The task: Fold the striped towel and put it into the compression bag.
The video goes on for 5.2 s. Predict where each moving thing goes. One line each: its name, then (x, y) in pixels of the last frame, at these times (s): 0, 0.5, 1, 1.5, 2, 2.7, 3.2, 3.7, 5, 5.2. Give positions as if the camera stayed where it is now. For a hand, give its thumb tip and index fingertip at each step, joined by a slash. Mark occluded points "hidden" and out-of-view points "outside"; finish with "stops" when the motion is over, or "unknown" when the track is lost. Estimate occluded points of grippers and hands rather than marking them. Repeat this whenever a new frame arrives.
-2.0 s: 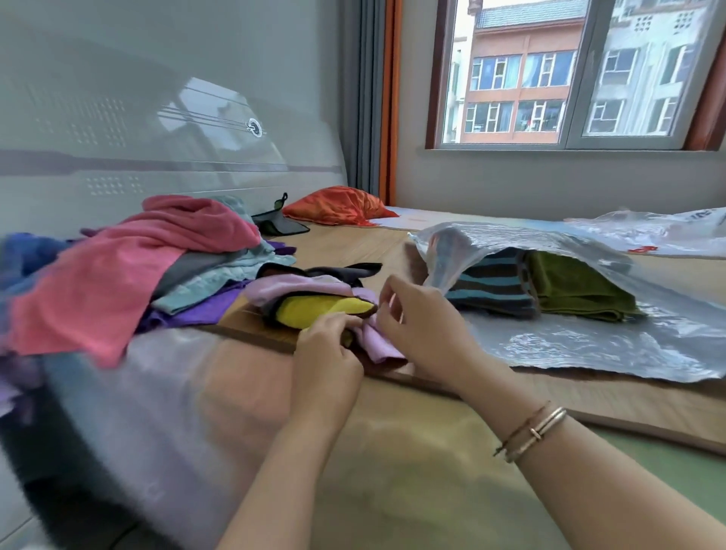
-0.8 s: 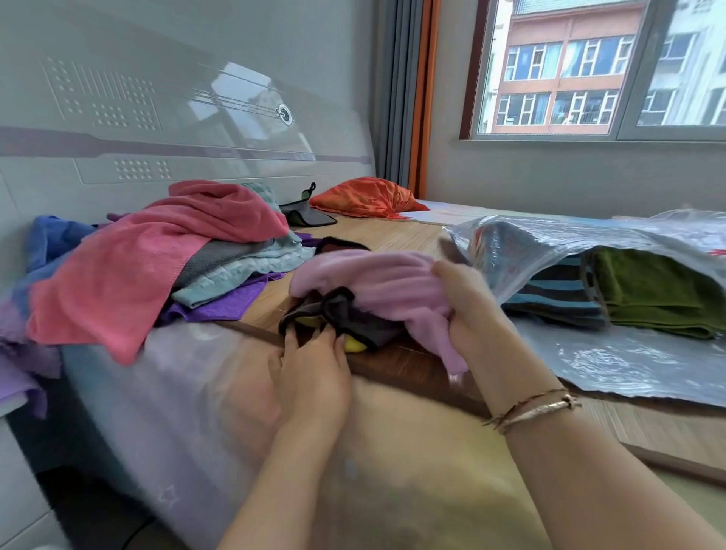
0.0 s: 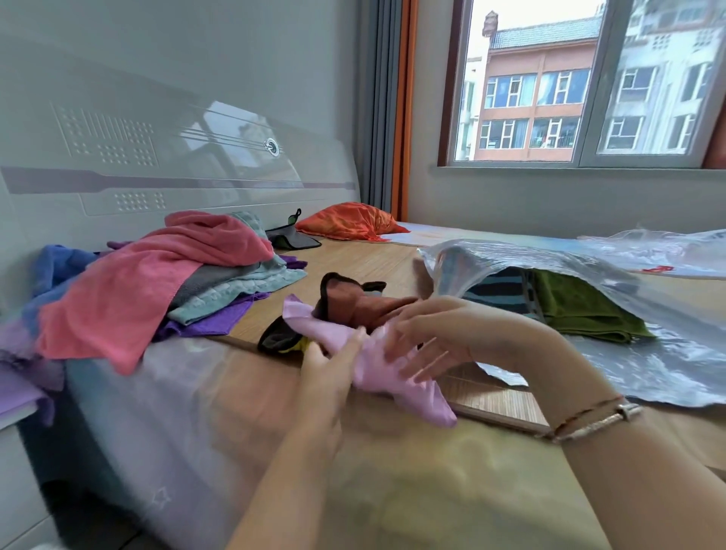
grey and brown towel with black trim: (357, 304) (347, 302) (394, 253) (454, 298) (421, 389) (473, 405) (496, 463) (498, 485) (499, 482) (500, 479)
light pink paw-print towel: (374, 361) (364, 383) (356, 350) (331, 358) stops
left hand: (371, 318)/(344, 329) (351, 351)/(338, 353) (320, 313)/(299, 305) (437, 321)/(427, 296) (395, 290)/(424, 283) (335, 308)/(336, 301) (392, 299)/(415, 292) (417, 339)/(437, 305) (478, 315)/(478, 304) (475, 331)/(460, 312)
right hand: (399, 335)/(387, 350) (379, 324)/(375, 311) (406, 238)/(410, 244) (449, 244)/(461, 258) (463, 387)/(456, 313) (538, 323)/(524, 325) (517, 339)/(485, 348) (533, 332)/(508, 333) (481, 302)/(491, 304) (492, 287)/(507, 284)

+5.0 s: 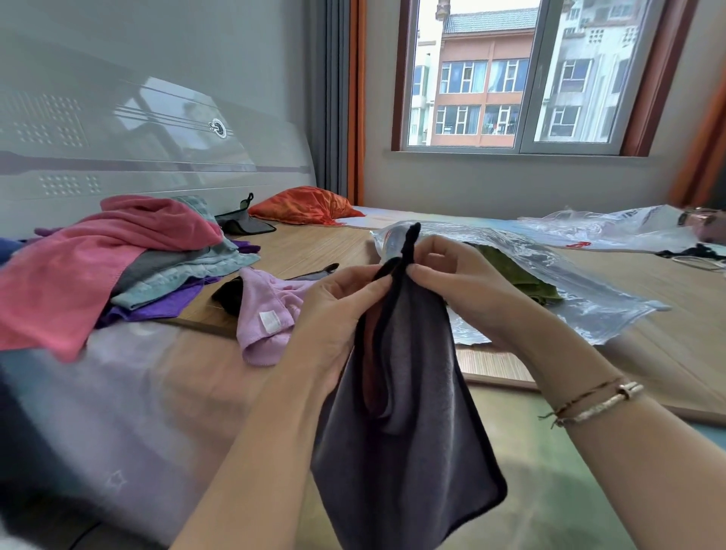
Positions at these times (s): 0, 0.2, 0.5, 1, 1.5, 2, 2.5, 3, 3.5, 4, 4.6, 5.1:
grey and brown towel with black trim: (408, 408) (410, 405) (431, 382) (488, 417) (343, 303) (316, 326) (282, 155) (301, 328) (291, 315) (310, 262) (456, 342) (499, 365)
left hand: (396, 279)/(398, 269) (397, 294)/(385, 278) (357, 363)/(359, 356) (454, 357)/(459, 370) (320, 185)/(280, 177) (255, 233)/(238, 194) (206, 113)/(202, 78) (241, 347)/(257, 324) (268, 308)/(250, 317) (298, 222)/(296, 223) (435, 260)/(440, 268) (480, 278)/(479, 275)
right hand: (403, 269)/(408, 269) (410, 256)/(419, 251) (448, 219)/(457, 212) (461, 204)/(471, 196) (488, 180)/(466, 160) (398, 211)/(383, 204) (368, 115)/(359, 97) (364, 304)/(365, 299) (316, 321)/(330, 273) (344, 267)/(338, 214) (484, 280)/(486, 262) (521, 293)/(516, 285)

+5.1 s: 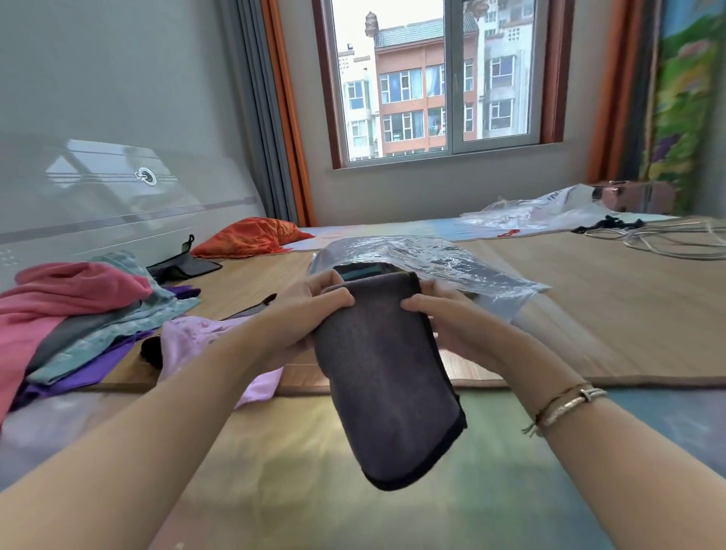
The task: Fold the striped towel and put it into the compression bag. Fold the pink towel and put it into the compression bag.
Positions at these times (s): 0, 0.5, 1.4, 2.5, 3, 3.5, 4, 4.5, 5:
grey and brown towel with black trim: (386, 374) (398, 356) (430, 262) (430, 270) stops
light pink paw-print towel: (210, 349) (210, 349) (210, 349) (210, 349) (192, 358) (182, 362) (176, 361) (198, 361) (183, 282)
clear plastic compression bag: (437, 278) (444, 278) (436, 292) (407, 289) stops
left hand: (356, 299)/(349, 298) (343, 287)/(358, 267) (347, 255)/(378, 208) (265, 356)/(298, 321) (196, 396)/(203, 373) (181, 369)/(163, 361) (203, 332)/(208, 337) (224, 340)/(224, 335) (137, 262)/(134, 253)
right hand: (398, 304)/(397, 297) (402, 311)/(387, 302) (401, 282)/(401, 245) (340, 319)/(337, 326) (210, 389)/(228, 353) (258, 373)/(254, 372) (217, 342)/(216, 337) (223, 332)/(224, 310) (239, 219)/(234, 217)

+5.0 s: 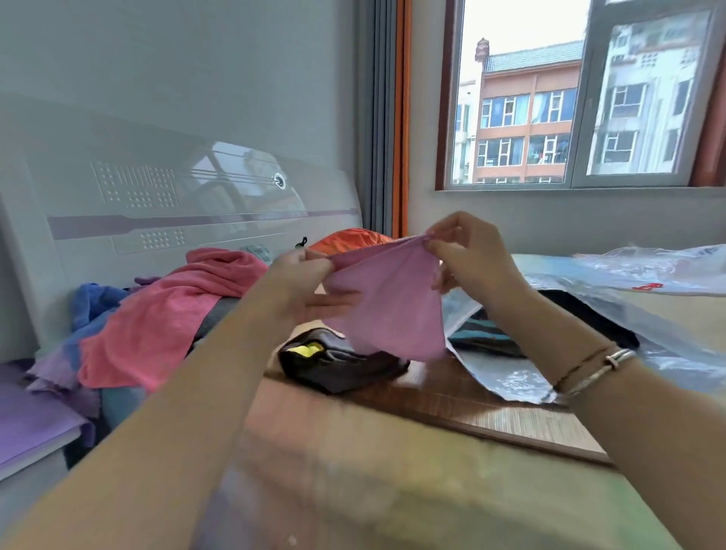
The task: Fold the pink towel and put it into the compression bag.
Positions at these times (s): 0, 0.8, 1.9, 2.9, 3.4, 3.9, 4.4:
light pink paw-print towel: (391, 297) (375, 225) (381, 372) (502, 369) (504, 363) (468, 328) (478, 336)
clear plastic compression bag: (573, 335) (573, 335) (573, 335) (573, 335) (561, 326) (544, 336) (552, 336)
left hand: (333, 268)/(333, 260) (336, 195)/(346, 187) (337, 343)/(329, 348) (412, 347)/(423, 356) (452, 353)/(453, 326) (450, 342)/(452, 321) (450, 365)/(450, 319)
right hand: (429, 242)/(427, 239) (420, 197)/(427, 188) (392, 338)/(396, 320) (506, 334)/(517, 337) (522, 333)/(515, 328) (480, 300)/(486, 304) (470, 338)/(464, 318)

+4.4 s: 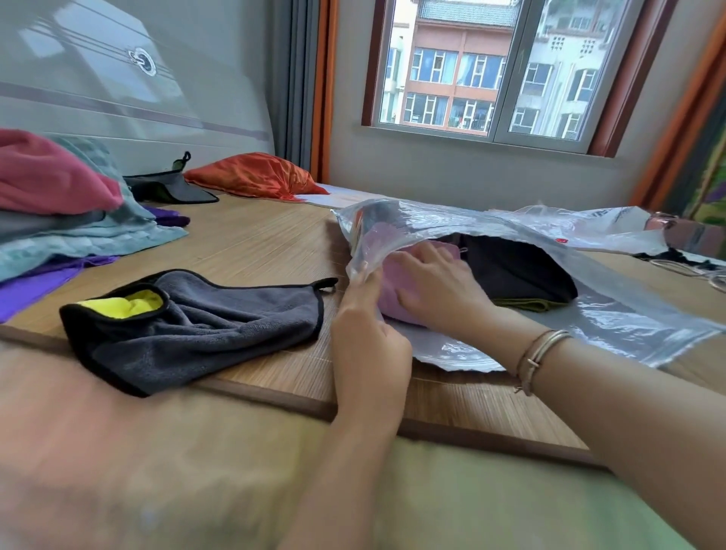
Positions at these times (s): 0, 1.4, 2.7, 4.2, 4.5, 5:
grey and yellow towel with black trim: (193, 327) (214, 320) (231, 365) (393, 339) (434, 398) (425, 415)
clear plastic compression bag: (516, 284) (496, 276) stops
left hand: (371, 323)/(377, 255) (151, 381)/(139, 325) (138, 427)/(96, 399) (149, 269)/(160, 268) (228, 292)/(228, 316) (468, 303)/(455, 324)
right hand: (399, 286)/(393, 259) (252, 341)/(240, 337) (255, 333)/(273, 332) (651, 313)/(690, 315) (635, 345)/(615, 339) (471, 303)/(507, 334)

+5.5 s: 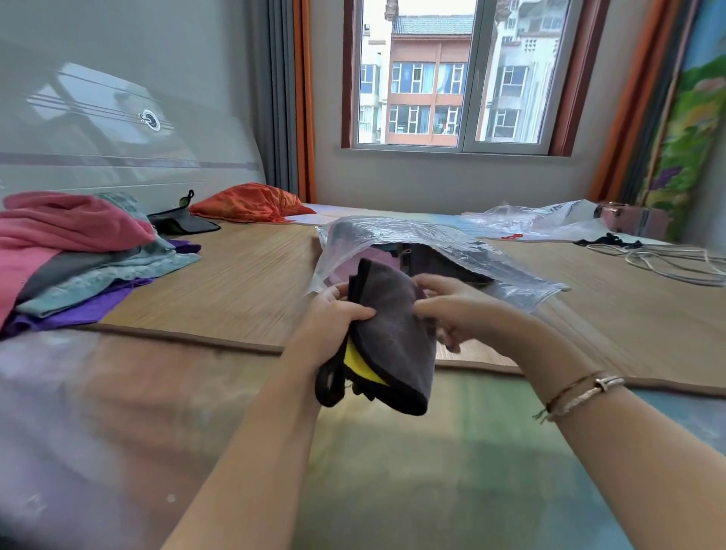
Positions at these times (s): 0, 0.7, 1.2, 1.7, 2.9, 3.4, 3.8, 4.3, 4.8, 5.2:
grey and yellow towel with black trim: (388, 338) (365, 279) (370, 269) (368, 260) (364, 278) stops
coral pink towel: (59, 232) (59, 232) (59, 232) (59, 232) (59, 232) (59, 232) (59, 232) outside (6, 329) (49, 322)
clear plastic compression bag: (437, 263) (433, 270) (425, 273) (404, 271) (251, 265) stops
left hand: (372, 317)/(372, 292) (331, 275)/(335, 245) (332, 284)/(340, 241) (330, 284)/(337, 238) (97, 339)/(122, 298) (46, 344)/(27, 339) (33, 327)/(7, 326) (211, 343)/(226, 357) (110, 328)/(84, 327) (155, 339)/(160, 342)
right hand: (420, 314)/(399, 303) (375, 248)/(377, 251) (349, 288)/(351, 260) (342, 272)/(348, 248) (172, 323)/(177, 294) (174, 326)/(181, 307) (175, 321)/(181, 307) (187, 308)/(192, 323) (274, 317)/(277, 311) (248, 329)/(250, 332)

